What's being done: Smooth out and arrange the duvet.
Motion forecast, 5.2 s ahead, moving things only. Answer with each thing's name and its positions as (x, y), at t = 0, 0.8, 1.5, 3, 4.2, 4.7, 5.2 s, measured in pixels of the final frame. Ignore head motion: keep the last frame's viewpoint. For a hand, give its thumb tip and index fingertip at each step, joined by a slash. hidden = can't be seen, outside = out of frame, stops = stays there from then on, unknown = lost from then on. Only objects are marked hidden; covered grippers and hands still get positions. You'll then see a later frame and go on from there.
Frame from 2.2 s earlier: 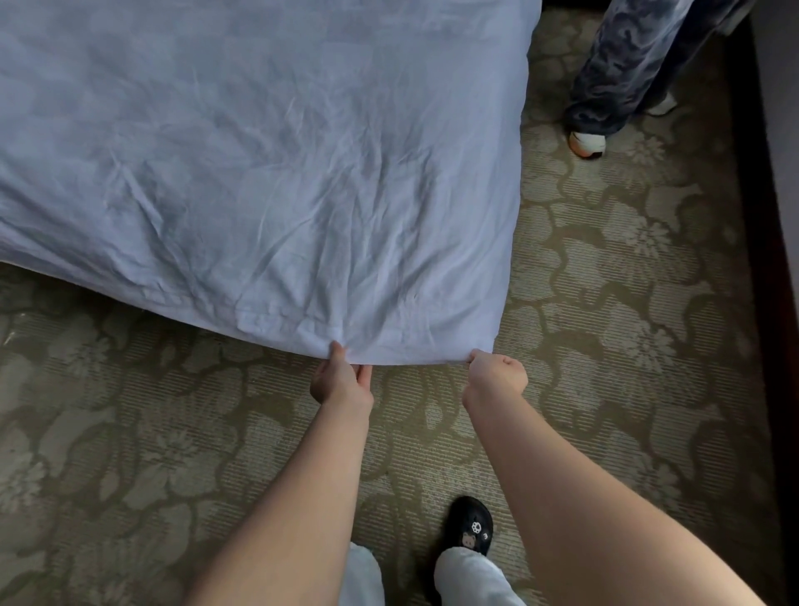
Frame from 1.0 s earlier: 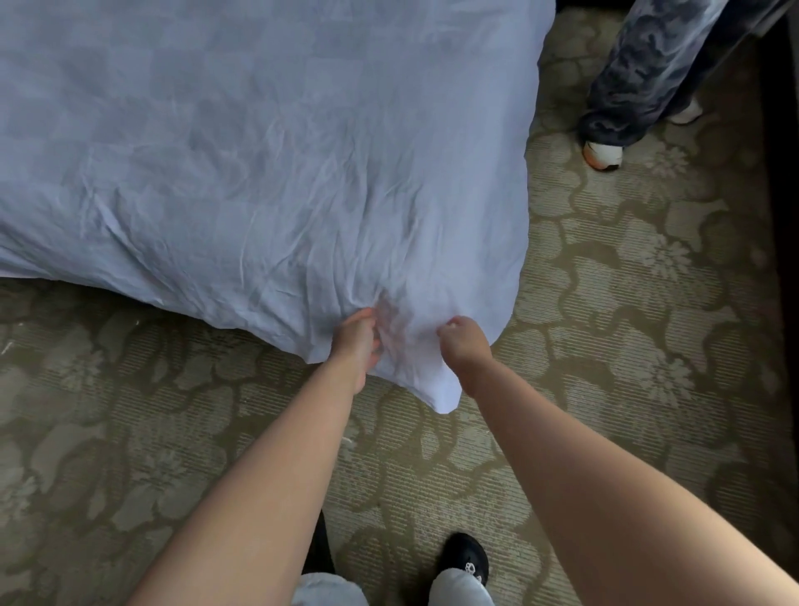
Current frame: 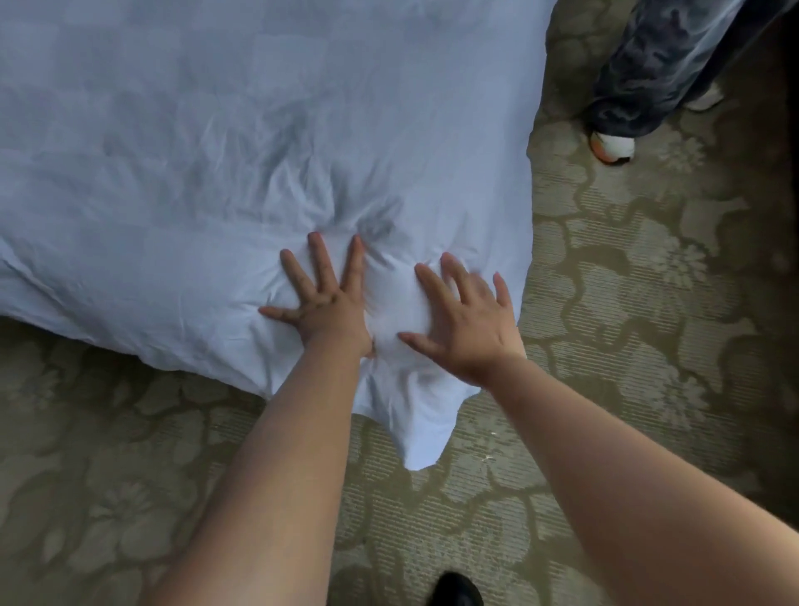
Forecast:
white duvet: (287, 200) (295, 121) (341, 73) outside outside outside outside
left hand: (375, 344)/(350, 232) (401, 135)/(393, 96) (438, 38)/(433, 10) outside (451, 19)/(439, 17) (432, 13)/(414, 5) outside
right hand: (401, 331)/(422, 260) (451, 141)/(477, 108) (477, 59)/(494, 34) (519, 6)/(511, 35) (522, 42)/(510, 66) (490, 22)/(484, 15) outside

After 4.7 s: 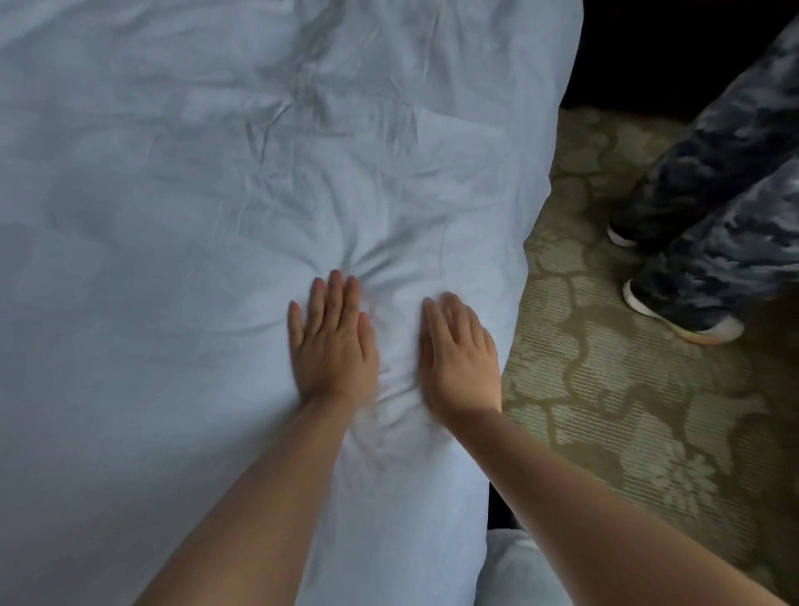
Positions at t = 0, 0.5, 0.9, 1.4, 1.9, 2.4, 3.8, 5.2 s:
white duvet: (268, 287) (324, 179) (378, 75) (396, 33) outside outside outside outside
left hand: (361, 316)/(346, 284) (402, 194)/(397, 165) (435, 110)/(425, 97) (464, 31)/(458, 14) outside outside outside outside
right hand: (431, 335)/(431, 307) (454, 177)/(464, 147) (495, 97)/(521, 97) (527, 38)/(552, 34) outside outside outside outside

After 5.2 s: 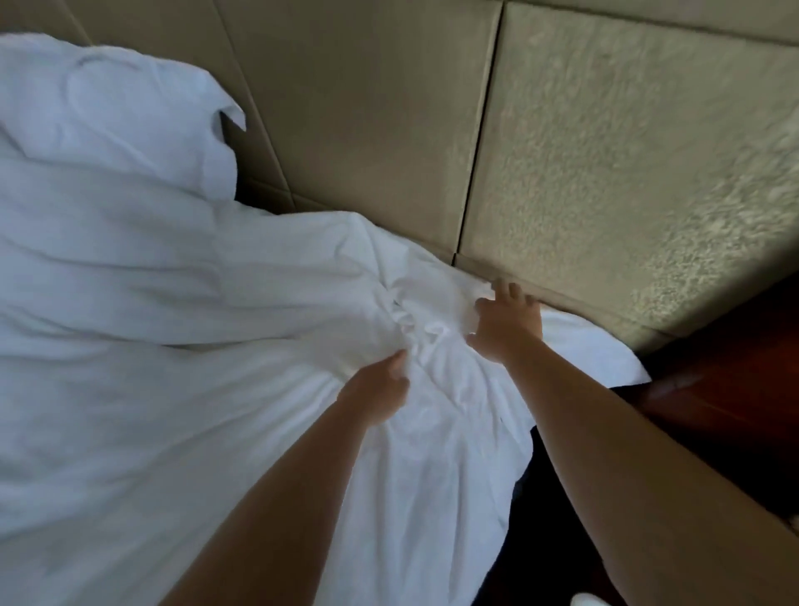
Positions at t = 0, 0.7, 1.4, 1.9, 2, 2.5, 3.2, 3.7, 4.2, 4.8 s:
white duvet: (250, 387) outside hidden hidden hidden hidden hidden (79, 523) (219, 345) (287, 363)
left hand: (398, 383)/(406, 352) (290, 375)/(315, 381) (109, 516)/(116, 408) outside/(168, 565) outside/(90, 547) outside/(461, 406) (695, 302)/(440, 115) (680, 364)/(605, 210) (599, 362)/(559, 260) (470, 354)/(486, 305)
right hand: (467, 330)/(478, 300) (382, 439)/(384, 447) unknown

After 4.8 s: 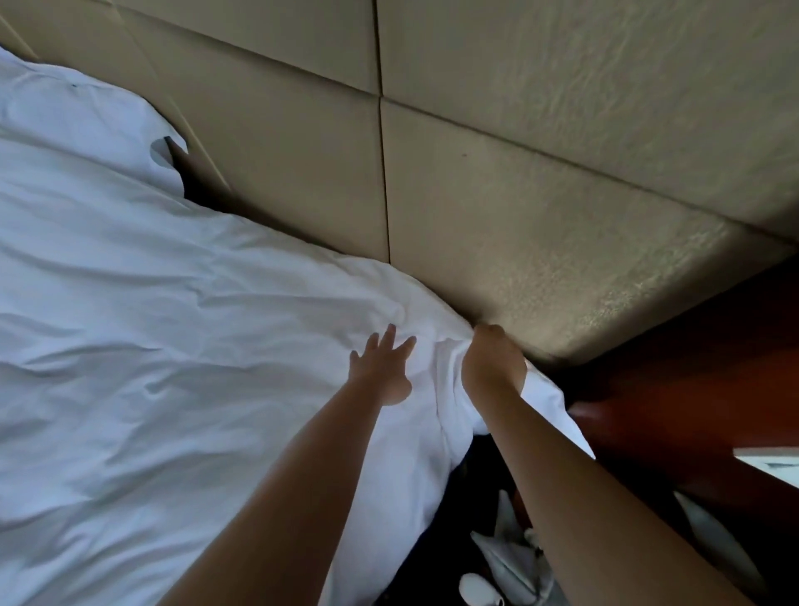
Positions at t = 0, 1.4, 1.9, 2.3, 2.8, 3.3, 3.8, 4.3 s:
white duvet: (218, 387) (122, 474) outside outside outside outside outside outside
left hand: (389, 378)/(412, 331) (226, 558)/(214, 529) outside outside outside outside outside outside
right hand: (486, 346)/(481, 332) (291, 493)/(294, 459) outside outside outside outside outside outside

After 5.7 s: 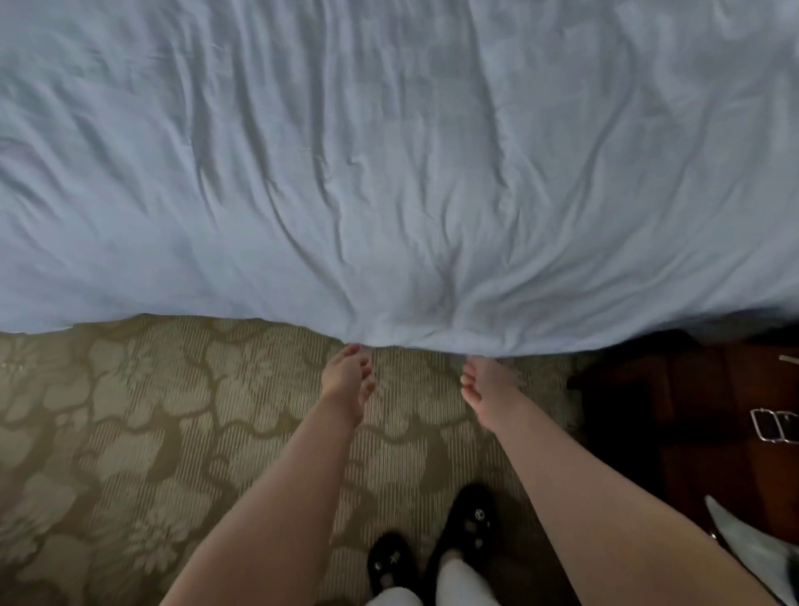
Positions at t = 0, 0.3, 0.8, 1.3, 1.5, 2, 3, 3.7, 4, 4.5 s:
white duvet: (399, 169) (399, 145) (349, 119) (182, 93) (128, 91) (53, 79) outside outside outside outside
left hand: (363, 364)/(364, 347) (364, 291)/(368, 282) (330, 243)/(346, 188) (191, 227)/(182, 153) (143, 227)/(121, 145) (35, 198)/(9, 125) outside outside outside outside
right hand: (466, 366)/(460, 364) (470, 293)/(462, 295) (410, 230)/(418, 183) (218, 222)/(226, 149) (162, 224)/(174, 143) (46, 145)/(75, 132) outside/(17, 46) (8, 8)/outside outside outside

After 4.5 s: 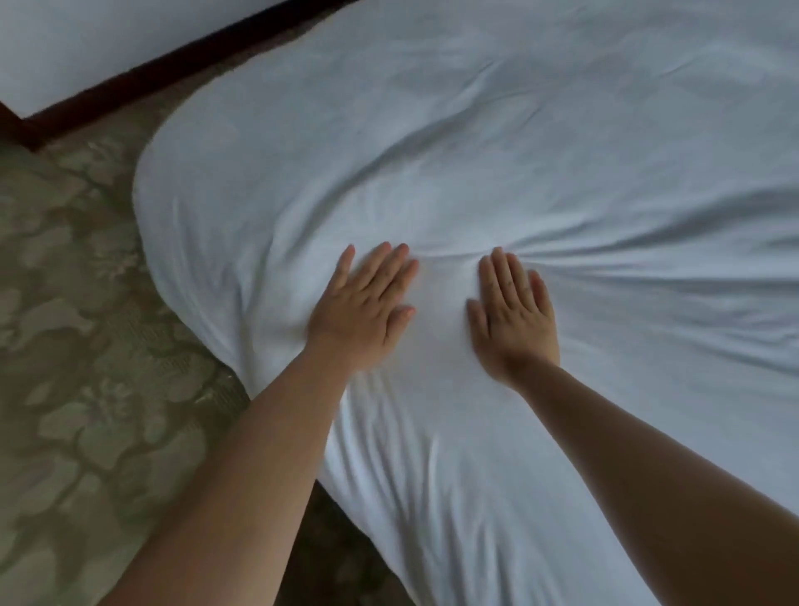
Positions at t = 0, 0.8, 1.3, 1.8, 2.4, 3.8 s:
white duvet: (499, 275) (386, 98) (399, 45) outside outside outside
left hand: (405, 303)/(401, 264) (308, 88)/(322, 74) (331, 45)/(345, 29) outside outside outside
right hand: (479, 300)/(491, 251) (339, 64)/(369, 51) (352, 42)/(395, 40) outside outside outside

